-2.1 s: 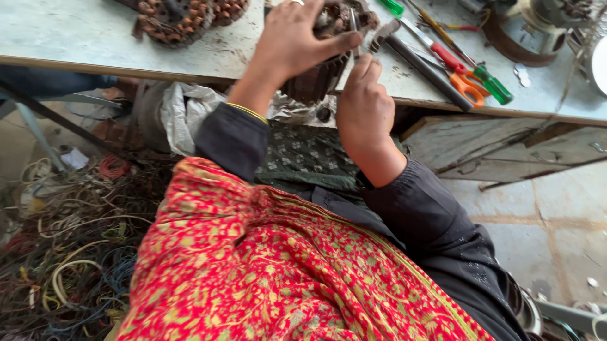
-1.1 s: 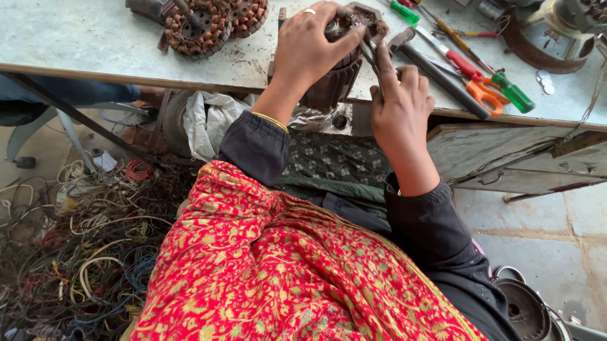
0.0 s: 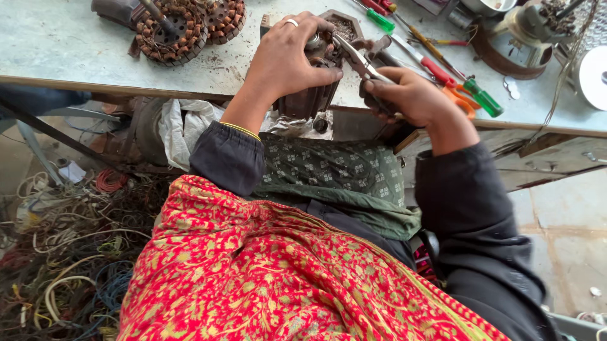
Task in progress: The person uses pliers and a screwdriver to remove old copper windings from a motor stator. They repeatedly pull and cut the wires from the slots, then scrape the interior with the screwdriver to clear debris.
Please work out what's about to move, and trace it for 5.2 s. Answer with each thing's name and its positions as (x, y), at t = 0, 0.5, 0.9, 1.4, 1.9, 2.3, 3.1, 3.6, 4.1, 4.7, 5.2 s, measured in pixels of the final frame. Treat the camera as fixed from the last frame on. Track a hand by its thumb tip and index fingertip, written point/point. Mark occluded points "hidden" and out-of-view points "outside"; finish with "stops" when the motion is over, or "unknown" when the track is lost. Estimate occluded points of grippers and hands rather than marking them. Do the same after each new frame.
metal long-nose pliers: (361, 64) (353, 73) (357, 67) (355, 59) (350, 62) (352, 56) (339, 80) (343, 78) (343, 81) (349, 76) (347, 70)
left hand: (336, 75)/(325, 30) (334, 78)/(325, 33) (333, 72)/(323, 26) (335, 70)/(321, 21) (333, 73)/(321, 24) (338, 75)/(323, 25) (340, 70)/(321, 32) (342, 73)/(322, 31) (323, 100)/(326, 34) (315, 107)/(328, 30) (321, 101)/(336, 30)
right hand: (365, 85)/(361, 87) (363, 95)/(351, 93) (354, 88)/(353, 84) (354, 72)/(362, 62) (344, 84)/(345, 83) (367, 69)/(371, 52) (375, 88)/(336, 75) (381, 72)/(328, 94) (343, 99)/(340, 105) (359, 97)/(365, 89) (352, 91)/(362, 84)

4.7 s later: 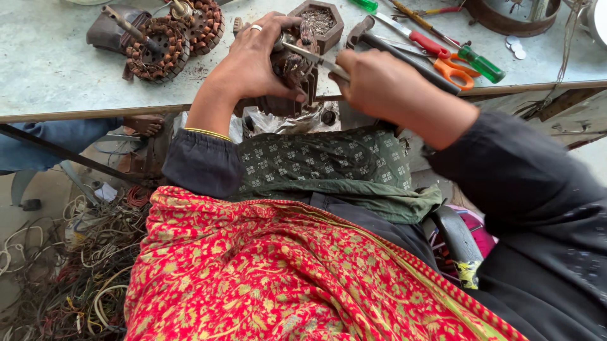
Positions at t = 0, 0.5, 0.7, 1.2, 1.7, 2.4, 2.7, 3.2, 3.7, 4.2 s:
metal long-nose pliers: (324, 63) (326, 56) (324, 54) (325, 42) (335, 53) (328, 42) (324, 40) (335, 59) (417, 71) (469, 46)
small clump of burnt copper wire: hidden hidden hidden hidden hidden hidden hidden (255, 77) (364, 66) (451, 24)
left hand: (298, 101)/(297, 19) (303, 93)/(302, 18) (301, 92)/(300, 18) (303, 92)/(296, 12) (306, 89)/(294, 15) (310, 89)/(289, 10) (308, 89)/(285, 12) (316, 94)/(291, 18) (320, 89)/(287, 17) (313, 84)/(289, 19)
right hand: (338, 83)/(345, 74) (334, 78)/(345, 69) (344, 65)/(354, 61) (353, 32)/(357, 27) (343, 86)/(352, 68) (346, 33)/(347, 29) (335, 12)/(345, 22) (328, 73)/(332, 73) (400, 73)/(404, 85) (479, 46)/(452, 36)

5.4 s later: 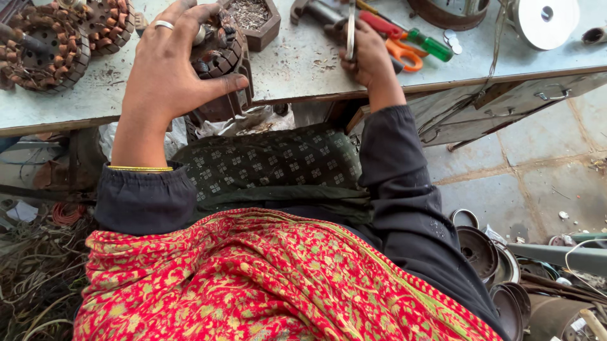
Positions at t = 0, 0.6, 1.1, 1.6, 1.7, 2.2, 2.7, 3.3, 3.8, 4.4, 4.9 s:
metal long-nose pliers: (351, 30) (338, 35) (341, 33) (344, 26) (344, 29) (353, 31) (352, 25) (363, 24) (380, 8) (338, 104) (310, 120)
motor stator in finned housing: (218, 68) (215, 72) (210, 75) (207, 76) (207, 77) (172, 90) stops
small clump of burnt copper wire: hidden (302, 18) (295, 24) (295, 24) (295, 24) (295, 24) (295, 24) (298, 2) (305, 13) (310, 23) (310, 23)
hammer with dark handle: (332, 19) (357, 11) stops
left hand: (244, 87)/(210, 7) (245, 89)/(211, 7) (244, 87)/(203, 10) (247, 86)/(202, 7) (248, 86)/(202, 7) (263, 85)/(225, 22) (343, 38)/outside (315, 18)/outside (313, 57)/outside (337, 101)/(355, 102) (285, 95)/(232, 36)
right hand: (352, 26)/(343, 18) (346, 35)/(342, 29) (349, 41)/(356, 39) (355, 31)/(362, 33) (356, 32)/(360, 35) (354, 38)/(363, 39) (355, 35)/(363, 33) (367, 34)/(373, 35) (382, 21)/(389, 15) (346, 134)/(338, 113) (349, 159)/(311, 128)

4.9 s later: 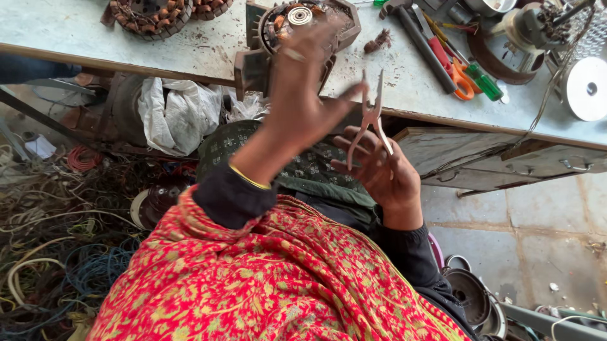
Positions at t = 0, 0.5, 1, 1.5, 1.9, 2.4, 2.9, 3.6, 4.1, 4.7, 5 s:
metal long-nose pliers: (371, 117) (375, 117) (374, 113) (365, 117) (358, 118) (360, 104) (361, 76) (366, 54) (362, 66) (361, 67) (358, 53)
motor stator in finned housing: (289, 49) (299, 53) (295, 45) (301, 51) (304, 52) (303, 51) (306, 54) (309, 53) stops
left hand: (364, 87)/(337, 25) (320, 60)/outside (307, 51)/outside (288, 58)/outside (284, 69)/outside (303, 74)/outside (316, 73)/(302, 1) (329, 65)/outside (329, 74)/outside stops
right hand: (399, 159)/(366, 126) (397, 155)/(371, 133) (393, 152)/(372, 133) (384, 154)/(363, 133) (378, 153)/(359, 135) (397, 139)/(365, 116) (400, 92)/(378, 89) (396, 52)/(389, 67) (373, 72)/(382, 83) (380, 76)/(390, 85) (374, 62)/(394, 74)

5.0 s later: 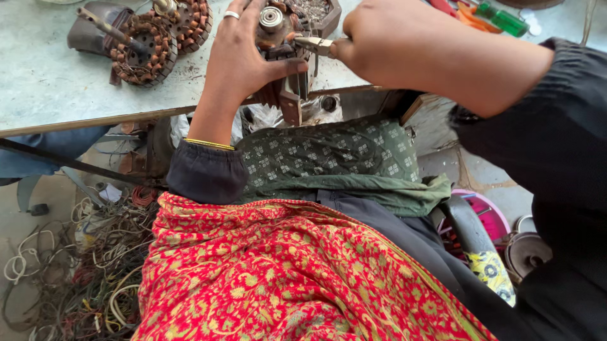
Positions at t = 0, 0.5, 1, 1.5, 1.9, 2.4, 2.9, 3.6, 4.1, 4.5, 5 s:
metal long-nose pliers: (322, 46) (337, 58) (332, 50) (330, 59) (329, 72) (320, 49) (331, 62) (327, 73) (320, 67) (319, 50) (307, 80)
left hand: (307, 69)/outside (309, 72)/outside (307, 71)/outside (309, 72)/outside (308, 75)/outside (304, 71)/outside (311, 73)/outside (298, 21)/(274, 1) (278, 1)/outside stops
right hand: (341, 50)/(371, 52) (356, 66)/(376, 66) (347, 50)/(368, 59) (340, 65)/(366, 73) (346, 85)/(355, 95) (330, 48)/(355, 61) (337, 78)/(340, 66) (328, 102)/(331, 103) (336, 104)/(349, 86) (348, 75)/(349, 55) (326, 119)/(314, 107)

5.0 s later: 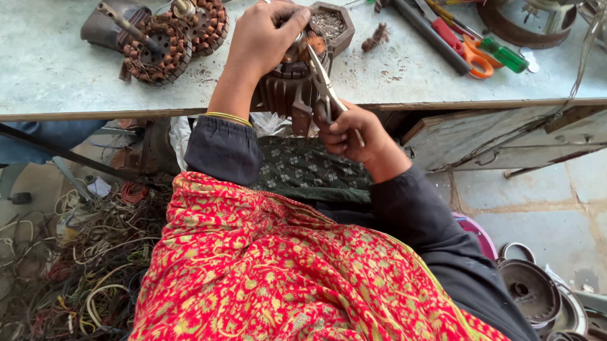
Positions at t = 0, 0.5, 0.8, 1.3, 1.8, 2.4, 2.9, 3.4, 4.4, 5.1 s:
metal long-nose pliers: (325, 89) (333, 90) (340, 81) (333, 71) (327, 69) (340, 72) (338, 77) (322, 89) (329, 81) (322, 87)
motor stator in finned housing: (292, 74) (293, 76) (293, 73) (295, 70) (293, 72) (297, 71) (298, 73) (291, 81) (288, 86) (292, 78)
left hand: (306, 13)/(300, 10) (308, 14)/(302, 8) (307, 8)/(304, 4) (308, 6)/(302, 4) (322, 26)/(310, 11) (326, 27)/(309, 9) (314, 9)/(293, 36) (314, 12)/(297, 30) (310, 12)/(292, 43) (318, 12)/(303, 18)
right hand: (339, 127)/(328, 115) (338, 127)/(331, 103) (351, 100)/(355, 83) (348, 95)/(350, 83) (338, 95)/(338, 66) (341, 99)/(341, 67) (344, 95)/(343, 102) (339, 111)/(322, 117) (333, 108)/(335, 110) (320, 108)/(347, 86)

